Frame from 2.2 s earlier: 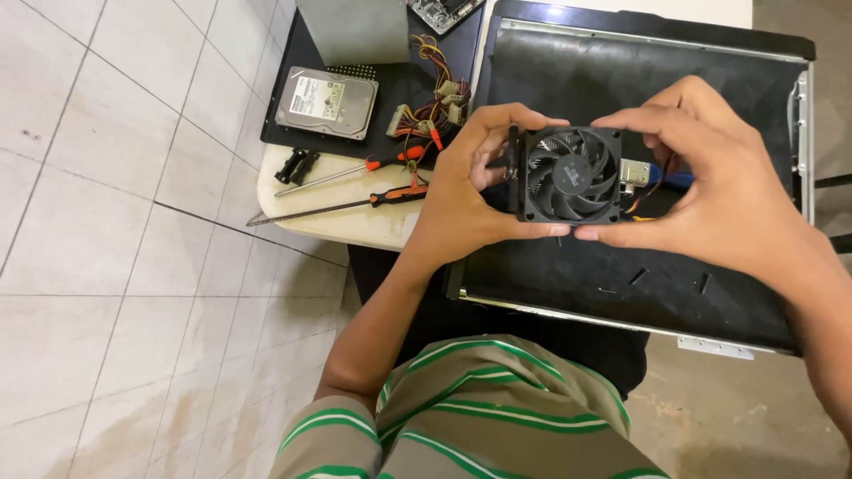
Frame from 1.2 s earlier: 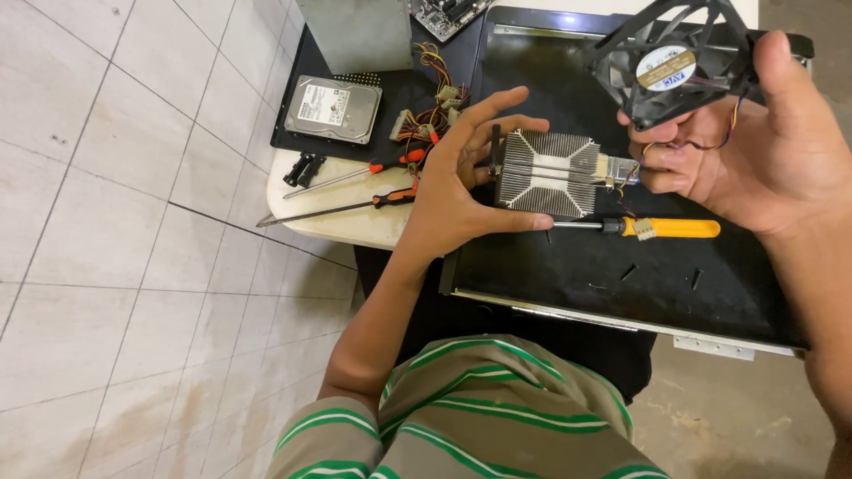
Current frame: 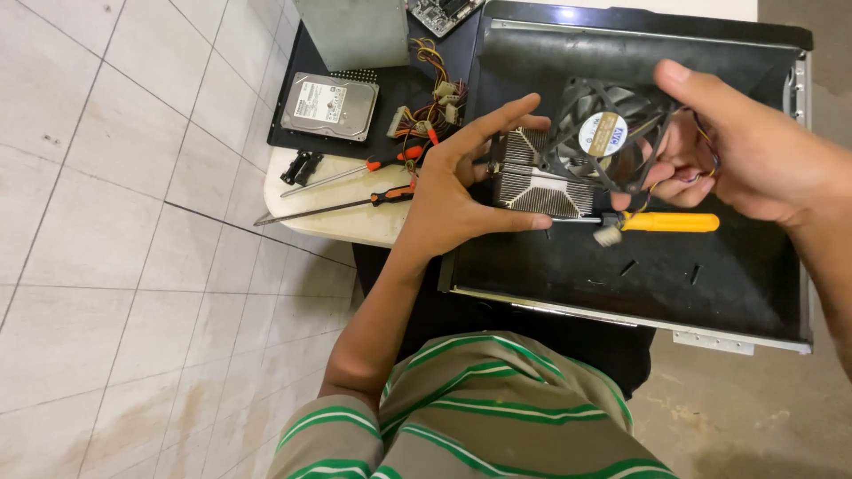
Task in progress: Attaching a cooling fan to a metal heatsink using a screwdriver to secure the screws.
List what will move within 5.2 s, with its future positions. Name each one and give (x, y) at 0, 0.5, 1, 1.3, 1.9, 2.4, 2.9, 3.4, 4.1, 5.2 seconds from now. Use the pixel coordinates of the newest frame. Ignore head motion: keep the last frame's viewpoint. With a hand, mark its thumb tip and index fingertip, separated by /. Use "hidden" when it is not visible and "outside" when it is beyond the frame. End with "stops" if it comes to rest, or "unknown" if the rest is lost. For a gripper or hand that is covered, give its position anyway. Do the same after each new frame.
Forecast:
black cooling fan: (607, 134) (596, 142) (657, 104) (692, 87) (713, 92) (653, 123) (593, 121) (568, 159) stops
finned metal heatsink: (535, 178) (524, 178) (543, 172) (543, 173) (544, 173) (541, 173) (525, 175) (503, 168) stops
left hand: (552, 218)/(532, 101) (549, 219)/(531, 107) (548, 219)/(528, 106) (546, 220)/(526, 107) (549, 219)/(526, 106) (549, 218)/(526, 105) (547, 222)/(520, 100) (545, 220)/(524, 109) (543, 220)/(522, 118) (542, 223)/(504, 97)
right hand: (662, 68)/(644, 179) (625, 88)/(655, 150) (650, 147)/(659, 159) (644, 120)/(686, 163) (661, 119)/(706, 178) (722, 46)/(699, 116) (593, 191)/(594, 139) (568, 214)/(575, 182) (570, 220)/(592, 114) (570, 218)/(590, 109)

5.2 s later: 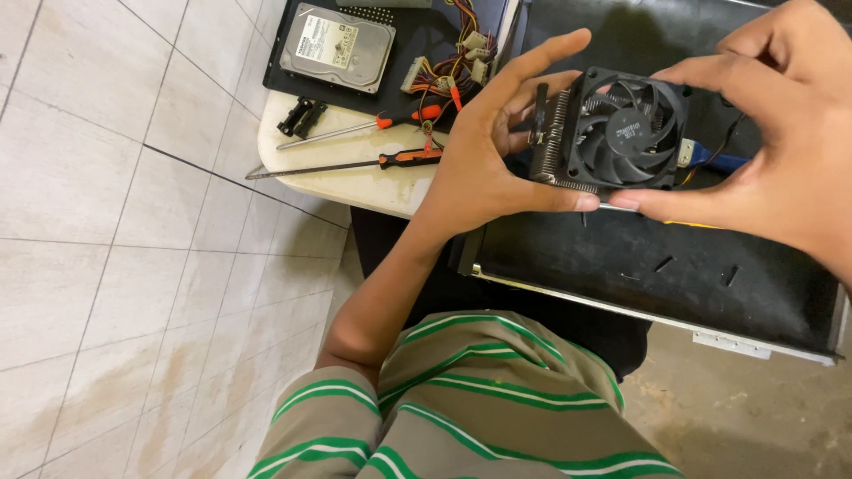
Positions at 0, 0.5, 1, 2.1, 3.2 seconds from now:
black cooling fan: (627, 130) (620, 130) (622, 131) (608, 102) (620, 129)
right hand: (617, 199)/(664, 71) (613, 199)/(662, 71) (793, 61)/(756, 77) (597, 153)/(559, 131) (757, 182)/(760, 153)

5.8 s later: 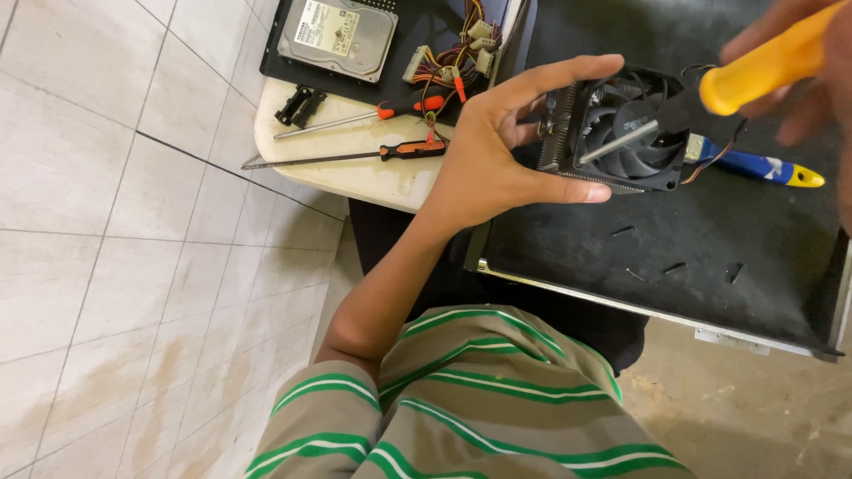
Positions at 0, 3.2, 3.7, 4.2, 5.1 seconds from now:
black cooling fan: (631, 128) (627, 124) (644, 127) (653, 123) (675, 108)
finned metal heatsink: (559, 129) (579, 123) (577, 125) (580, 122) (588, 115)
yellow-handled screwdriver: (726, 90) hidden hidden (770, 221) (679, 244)
left hand: (610, 194)/(612, 73) (625, 189)/(624, 71) (624, 191)/(621, 71) (626, 188)/(627, 71) (623, 183)/(603, 7)

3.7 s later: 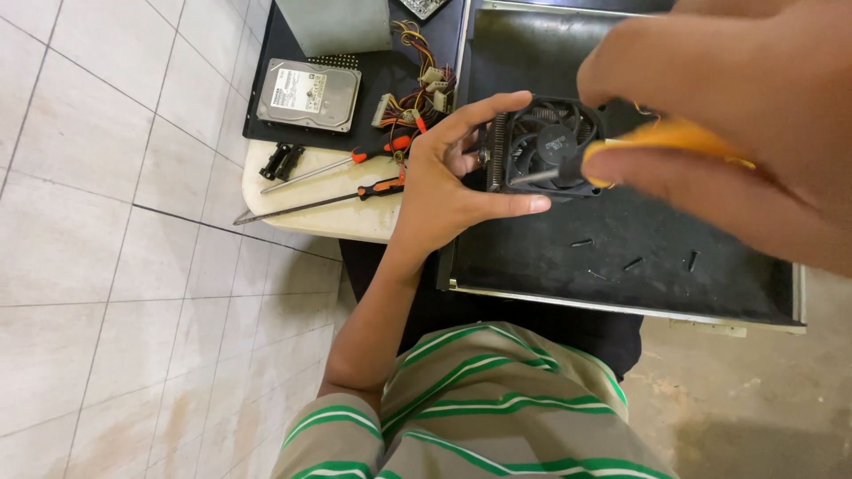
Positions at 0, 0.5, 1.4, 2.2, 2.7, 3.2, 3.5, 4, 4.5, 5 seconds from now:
black cooling fan: (554, 146) (558, 142) (576, 127) (688, 160) (729, 119) (568, 119) (562, 122) (558, 125) stops
finned metal heatsink: (498, 152) (500, 149) (504, 143) (545, 134) (544, 137) (495, 140) (491, 141) stops
yellow-handled screwdriver: hidden (703, 211) (623, 243) stops
left hand: (549, 203)/(526, 103) (550, 200)/(528, 103) (545, 196)/(497, 54) (554, 178)/(474, 38) (553, 185)/(487, 42) (546, 189)/(482, 47) (545, 189)/(481, 52) (543, 191)/(483, 54) (543, 191)/(482, 57) (542, 191)/(492, 61)

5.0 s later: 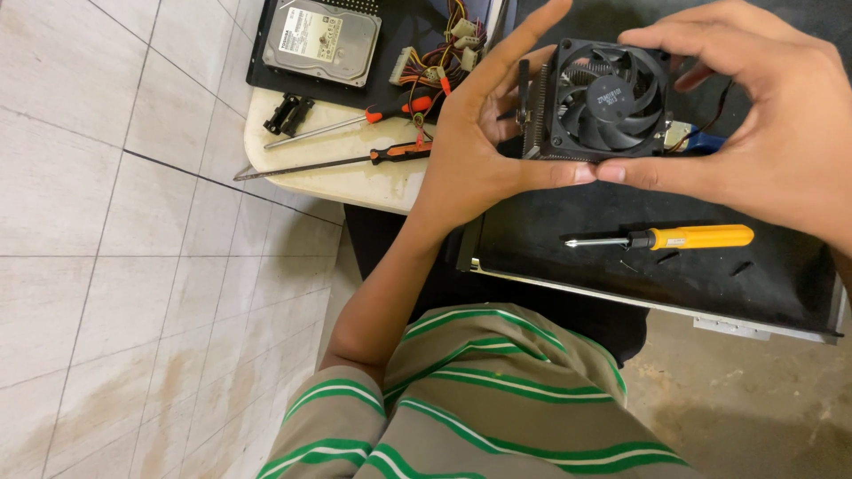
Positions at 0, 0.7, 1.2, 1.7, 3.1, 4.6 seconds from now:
black cooling fan: (608, 98) (605, 96) (608, 95) (609, 100) (569, 126) (624, 127)
yellow-handled screwdriver: (659, 238) (659, 238) (701, 225) hidden hidden (653, 89)
left hand: (592, 173)/(554, 11) (595, 167)/(586, 56) (598, 167)/(589, 52) (599, 170)/(590, 57) (599, 176)/(597, 72) (603, 178)/(587, 85)
right hand: (605, 172)/(626, 36) (771, 147)/(771, 175) (695, 247)/(684, 222) unknown

